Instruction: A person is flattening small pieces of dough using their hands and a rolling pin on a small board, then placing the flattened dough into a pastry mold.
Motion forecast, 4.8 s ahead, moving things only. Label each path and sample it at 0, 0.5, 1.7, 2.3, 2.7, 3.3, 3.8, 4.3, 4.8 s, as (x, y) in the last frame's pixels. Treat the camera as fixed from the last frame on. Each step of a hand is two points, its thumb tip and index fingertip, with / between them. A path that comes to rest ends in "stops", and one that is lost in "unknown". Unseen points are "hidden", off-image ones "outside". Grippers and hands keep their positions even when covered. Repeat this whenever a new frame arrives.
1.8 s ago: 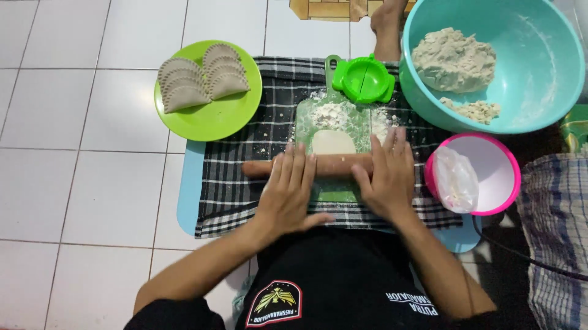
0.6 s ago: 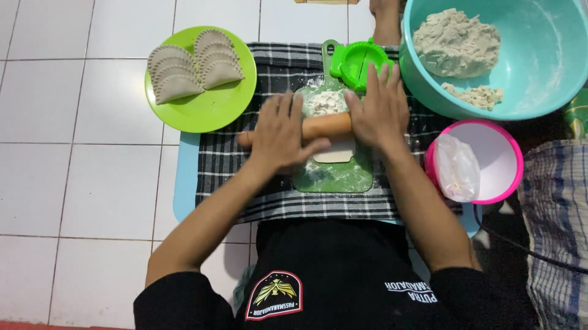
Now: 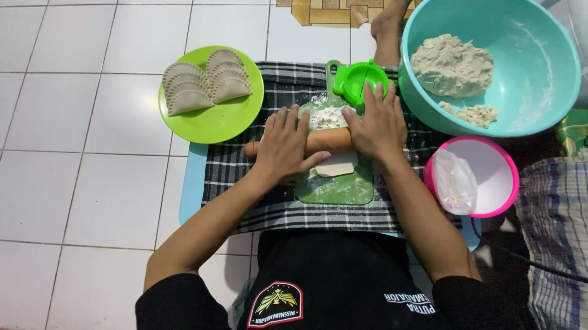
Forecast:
wooden rolling pin: (323, 140) (331, 170) (297, 117) (291, 114) (293, 114) (294, 118) (299, 120) (298, 123) (313, 119)
flattened piece of dough: (335, 158) (335, 158) (325, 158) (328, 169) (327, 172) (323, 167) (323, 168) (331, 165) (330, 154)
left hand: (329, 156)/(306, 110) (337, 223)/(315, 167) (280, 128)/(302, 136) (274, 126)/(298, 130) (275, 128)/(299, 131) (277, 131)/(297, 137) (287, 133)/(301, 140) (287, 134)/(303, 137) (307, 142)/(299, 131)
right hand: (342, 112)/(368, 86) (355, 175)/(368, 148) (330, 152)/(336, 132) (340, 151)/(340, 143) (327, 148)/(332, 136) (327, 174)/(330, 154) (329, 162)/(331, 137) (340, 189)/(336, 154) (340, 159)/(351, 141)

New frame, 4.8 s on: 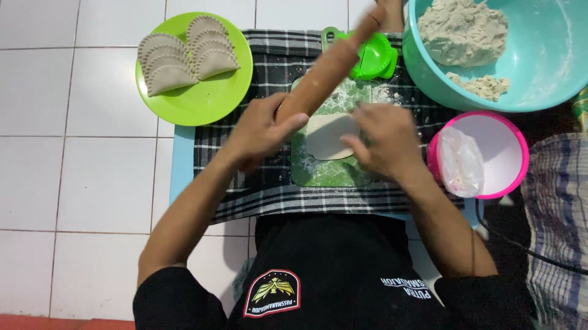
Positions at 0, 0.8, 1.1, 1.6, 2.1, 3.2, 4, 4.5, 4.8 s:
wooden rolling pin: (311, 94) (329, 146) (324, 126) (327, 136) (329, 146) (324, 115) (322, 125) (322, 118) (324, 130)
flattened piece of dough: (331, 137) (335, 128) (335, 128) (335, 128) (335, 128) (335, 121) (333, 128) stops
left hand: (305, 121)/(296, 108) (339, 196)/(312, 132) (330, 144)/(303, 109) (330, 177)/(311, 113) (335, 203)/(311, 132) (327, 129)/(305, 91) (312, 127)/(310, 114) (316, 103)/(303, 80) (329, 152)/(301, 104)
right hand: (341, 138)/(353, 118) (356, 151)/(378, 118) (355, 105)/(378, 72) (358, 127)/(383, 96) (356, 147)/(383, 112) (355, 86)/(381, 55) (346, 97)/(378, 65) (349, 86)/(381, 52) (356, 120)/(378, 85)

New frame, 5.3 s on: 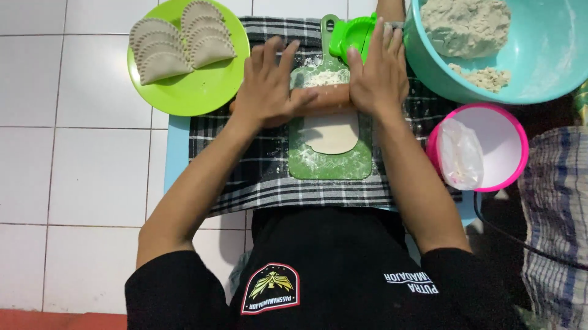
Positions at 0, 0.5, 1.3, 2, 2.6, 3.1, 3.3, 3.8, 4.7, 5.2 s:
wooden rolling pin: (320, 99) (324, 157) (322, 88) (296, 91) (311, 93) (320, 115) (319, 118) (321, 117) (319, 107) (324, 126)
flattened piece of dough: (331, 128) (331, 128) (316, 138) (328, 139) (328, 131) (331, 138) stops
left hand: (317, 87)/(293, 41) (324, 212)/(303, 150) (307, 125)/(304, 114) (279, 112)/(285, 132) (294, 124)/(291, 127) (307, 133)/(302, 105) (328, 139)/(301, 94) (328, 127)/(305, 80) (317, 102)/(293, 64) (326, 152)/(301, 96)
right hand: (353, 50)/(384, 20) (354, 170)/(371, 143) (320, 140)/(330, 116) (349, 124)/(347, 117) (361, 129)/(358, 119) (357, 77)/(361, 75) (350, 87)/(362, 70) (355, 84)/(381, 51) (350, 67)/(380, 33) (352, 103)/(377, 73)

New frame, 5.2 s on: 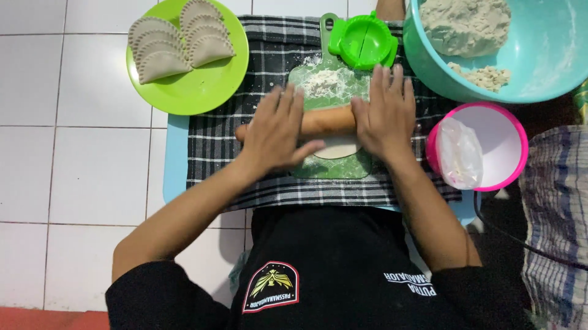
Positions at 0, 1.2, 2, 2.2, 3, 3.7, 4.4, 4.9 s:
wooden rolling pin: (323, 122) (330, 145) (326, 144) (324, 143) (320, 148) (294, 158) (270, 69) (322, 102)
flattened piece of dough: (334, 140) (323, 143) (327, 141) (321, 139) (316, 123) (316, 132) (326, 121) (329, 126)
left hand: (326, 148)/(300, 91) (304, 164)/(303, 132) (296, 161)/(302, 120) (296, 160)/(302, 121) (299, 151)/(304, 123) (275, 146)/(277, 143) (269, 127)/(254, 87) (289, 129)/(290, 94)
right hand: (352, 97)/(378, 67) (329, 162)/(326, 130) (329, 153)/(322, 135) (328, 145)/(320, 132) (320, 128)/(321, 108) (336, 119)/(332, 122) (344, 120)/(343, 114) (364, 83)/(364, 76)

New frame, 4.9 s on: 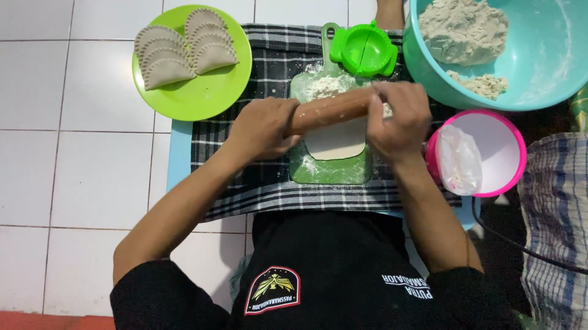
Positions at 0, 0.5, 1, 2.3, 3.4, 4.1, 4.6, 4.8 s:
wooden rolling pin: (327, 111) (329, 133) (326, 111) (331, 162) (252, 117) (257, 127) stops
flattened piece of dough: (335, 136) (335, 136) (335, 136) (335, 136) (335, 136) (332, 146) (337, 162) (343, 159)
left hand: (294, 137)/(296, 102) (321, 168)/(300, 111) (317, 116)/(295, 73) (318, 189)/(299, 150) (265, 122)/(235, 125) (277, 125)/(250, 108) (336, 159)/(338, 124) (334, 143)/(331, 144)
right hand: (369, 94)/(369, 87) (361, 126)/(379, 95) (364, 71)/(388, 42) (359, 176)/(380, 150) (331, 140)/(337, 111) (333, 129)/(338, 115) (336, 133)/(336, 130) (349, 128)/(351, 120)

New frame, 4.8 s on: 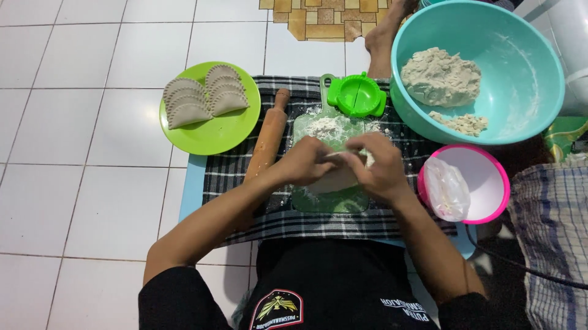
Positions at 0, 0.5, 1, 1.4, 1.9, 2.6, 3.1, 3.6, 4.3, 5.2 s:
flattened piece of dough: (334, 174) (362, 172) (364, 147) (369, 138) (368, 137) (362, 139) (363, 133) (357, 133) (311, 149) (308, 146)
green pastry mold: (356, 96) (356, 96) (355, 94) (351, 103) (354, 82) (303, 146) (310, 145) (310, 143) (319, 129) (309, 156)
left hand: (333, 169)/(330, 170) (372, 184)/(372, 153) (343, 90)/(337, 81) (341, 90)/(336, 83) (343, 65)/(340, 62) (272, 152)/(273, 137) (278, 153)/(287, 139) (287, 149)/(290, 135) (294, 153)/(300, 138) (299, 154)/(297, 140)
right hand: (344, 155)/(345, 147) (396, 151)/(368, 145) (399, 159)/(366, 136) (391, 167)/(362, 148) (389, 159)/(365, 141) (396, 139)/(373, 120) (402, 133)/(377, 114) (392, 133)/(376, 116) (322, 139)/(323, 131) (325, 128)/(328, 126)

